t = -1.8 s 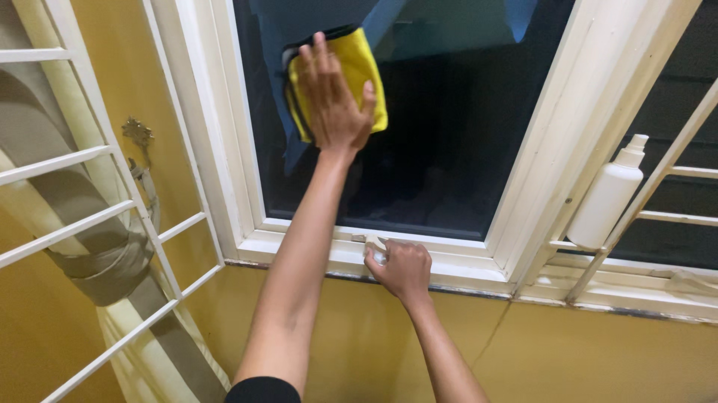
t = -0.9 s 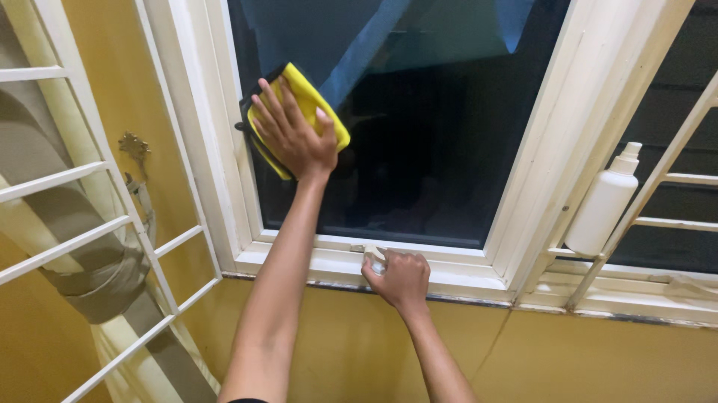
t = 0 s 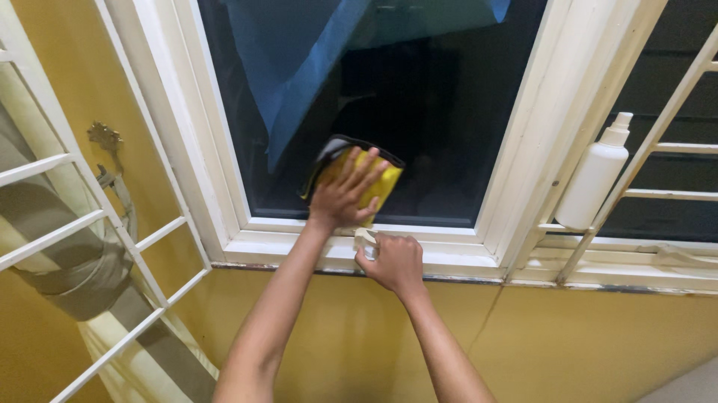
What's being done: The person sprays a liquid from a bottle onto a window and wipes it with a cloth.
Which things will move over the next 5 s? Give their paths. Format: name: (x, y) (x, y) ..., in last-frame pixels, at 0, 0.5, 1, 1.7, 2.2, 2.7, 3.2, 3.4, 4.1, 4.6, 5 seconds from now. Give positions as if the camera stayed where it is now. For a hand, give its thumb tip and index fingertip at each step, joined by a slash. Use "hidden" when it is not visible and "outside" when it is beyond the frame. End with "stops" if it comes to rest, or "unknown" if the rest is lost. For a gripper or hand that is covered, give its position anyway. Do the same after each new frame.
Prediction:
yellow cloth with dark trim: (353, 179) (300, 89) (388, 173) (348, 86) (371, 189) (351, 97) (449, 175) (404, 187) (454, 169) (363, 171) (434, 173)
left hand: (377, 196)/(387, 163) (328, 76)/(287, 44) (410, 194)/(425, 159) (381, 77)/(341, 42) (394, 207)/(407, 174) (386, 93)/(350, 56) (463, 204)/(490, 167) (418, 214)/(444, 186) (475, 191)/(487, 161) (397, 198)/(389, 161) (463, 196)/(455, 156)
right hand: (359, 248)/(376, 248) (359, 248)/(378, 250) (367, 246)/(381, 247) (371, 242)/(383, 248) (364, 244)/(378, 248) (363, 244)/(379, 249) (366, 252)/(383, 252) (367, 246)/(381, 250) (366, 243)/(383, 243) (368, 243)/(380, 246) (374, 251)/(391, 241)

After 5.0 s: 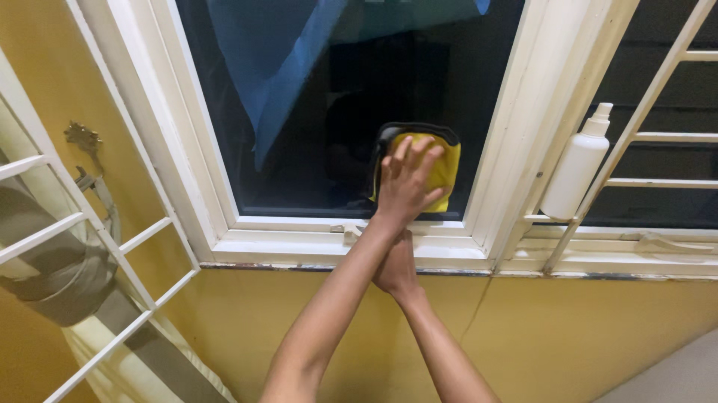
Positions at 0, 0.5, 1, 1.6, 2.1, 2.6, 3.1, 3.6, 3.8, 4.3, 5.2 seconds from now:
yellow cloth with dark trim: (416, 168) (413, 197) (403, 153) (422, 167) (450, 99) (434, 175) (434, 79) (441, 136) (447, 97) (396, 173) (430, 182)
left hand: (445, 190)/(436, 150) (398, 221)/(398, 205) (392, 235)/(383, 241) (389, 235)/(382, 241) (386, 234)/(380, 247) (387, 233)/(379, 244) (383, 233)/(378, 244) (385, 233)/(380, 243) (384, 234)/(378, 244) (387, 234)/(381, 243) (390, 232)/(381, 243)
right hand: (360, 248)/(376, 237) (396, 208)/(422, 170) (383, 165)/(389, 127) (393, 181)/(413, 145) (416, 121)/(445, 70) (403, 187)/(431, 149) (398, 104)/(410, 48) (414, 142)/(442, 104) (418, 101)/(451, 59) (376, 194)/(368, 159) (404, 178)/(444, 158)

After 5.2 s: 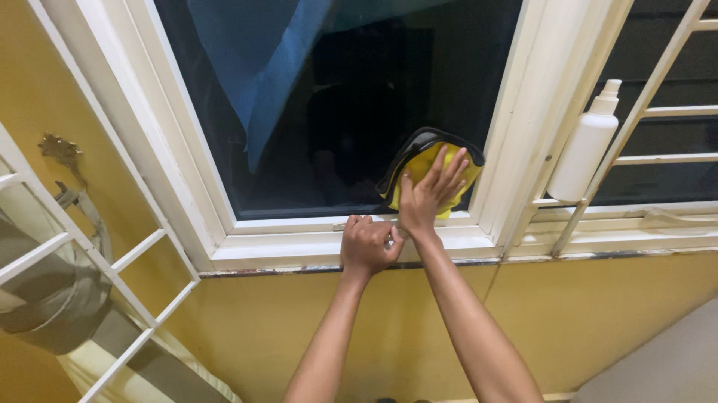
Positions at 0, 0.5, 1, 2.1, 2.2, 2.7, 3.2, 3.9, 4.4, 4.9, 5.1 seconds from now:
yellow cloth with dark trim: (432, 172) (407, 177) (378, 171) (359, 158) (380, 142) (426, 173) (429, 179) (452, 55) (422, 153) (436, 72) (378, 109)
right hand: (404, 170)/(445, 146) (402, 203)/(397, 156) (357, 211)/(369, 151) (350, 204)/(351, 139) (360, 190)/(376, 123) (389, 198)/(444, 155) (394, 208)/(446, 173) (420, 75)/(461, 28) (399, 168)/(407, 133) (406, 78)/(437, 30) (367, 145)/(358, 100)

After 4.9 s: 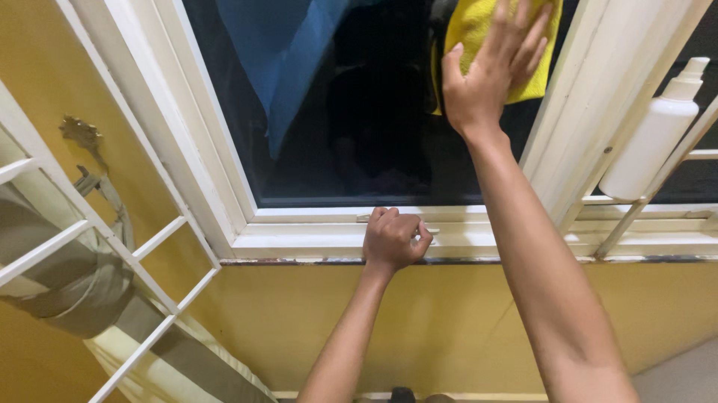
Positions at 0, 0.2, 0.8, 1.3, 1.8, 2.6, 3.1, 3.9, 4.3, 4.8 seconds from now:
yellow cloth with dark trim: (496, 49) (424, 90) (492, 50) (411, 140) (467, 169) (411, 168) (323, 180) (302, 181) (333, 146) (299, 183)
left hand: (420, 223)/(415, 232) (421, 223)/(416, 230) (419, 221)/(414, 232) (423, 223)/(416, 230) (420, 220)/(412, 230) (428, 206)/(424, 189) (350, 186)/(331, 184) (333, 178)/(311, 175) (364, 150)/(341, 147) (335, 188)/(284, 177)
right hand: (458, 56)/outside (407, 130)/(403, 80) (456, 64)/(500, 7) (394, 169)/(377, 130) (441, 180)/(468, 141) (404, 185)/(397, 151) (387, 224)/(389, 207) (371, 223)/(388, 223) stops

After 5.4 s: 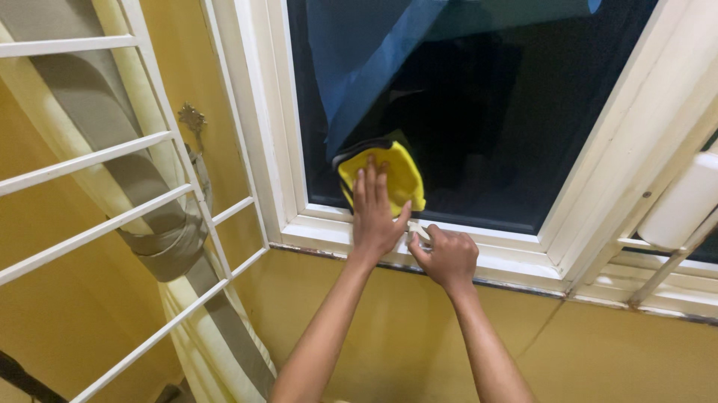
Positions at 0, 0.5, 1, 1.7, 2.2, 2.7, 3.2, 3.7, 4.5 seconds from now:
yellow cloth with dark trim: (379, 177) (375, 150) (341, 174) (363, 183) (362, 183) (355, 185) (379, 153) (338, 166) (344, 155)
left hand: (409, 202)/(379, 164) (408, 176)/(373, 139) (375, 161)/(323, 153) (398, 203)/(367, 171) (389, 200)/(366, 172) (384, 204)/(350, 177) (412, 175)/(379, 143) (373, 168)/(325, 147) (382, 161)/(341, 130)
right hand: (415, 233)/(429, 241) (416, 232)/(429, 240) (417, 232)/(428, 239) (432, 229)/(428, 238) (436, 232)/(422, 230) (436, 231)/(424, 234) (436, 238)/(430, 232) (431, 242)/(426, 231) (420, 238)/(428, 232)

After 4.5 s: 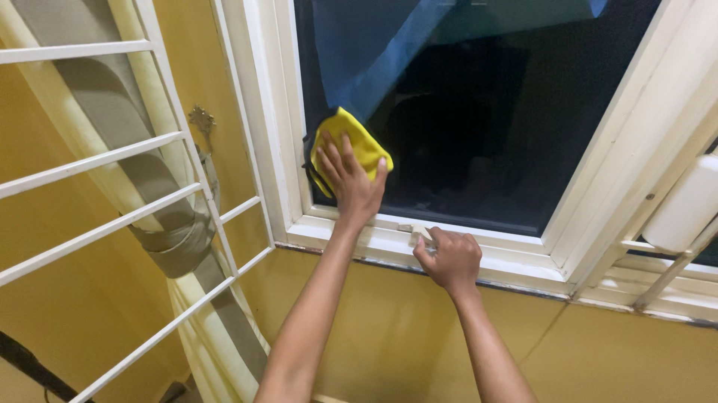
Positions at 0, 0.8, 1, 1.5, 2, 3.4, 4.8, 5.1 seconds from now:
yellow cloth with dark trim: (347, 156) (360, 163) (342, 126) (394, 153) (353, 72) (377, 162) (355, 56) (399, 100)
left hand: (385, 162)/(344, 131) (398, 187)/(371, 146) (385, 136)/(339, 106) (430, 182)/(409, 135) (407, 72)/(348, 41) (403, 180)/(398, 142) (387, 42)/(338, 12) (431, 116)/(412, 70)

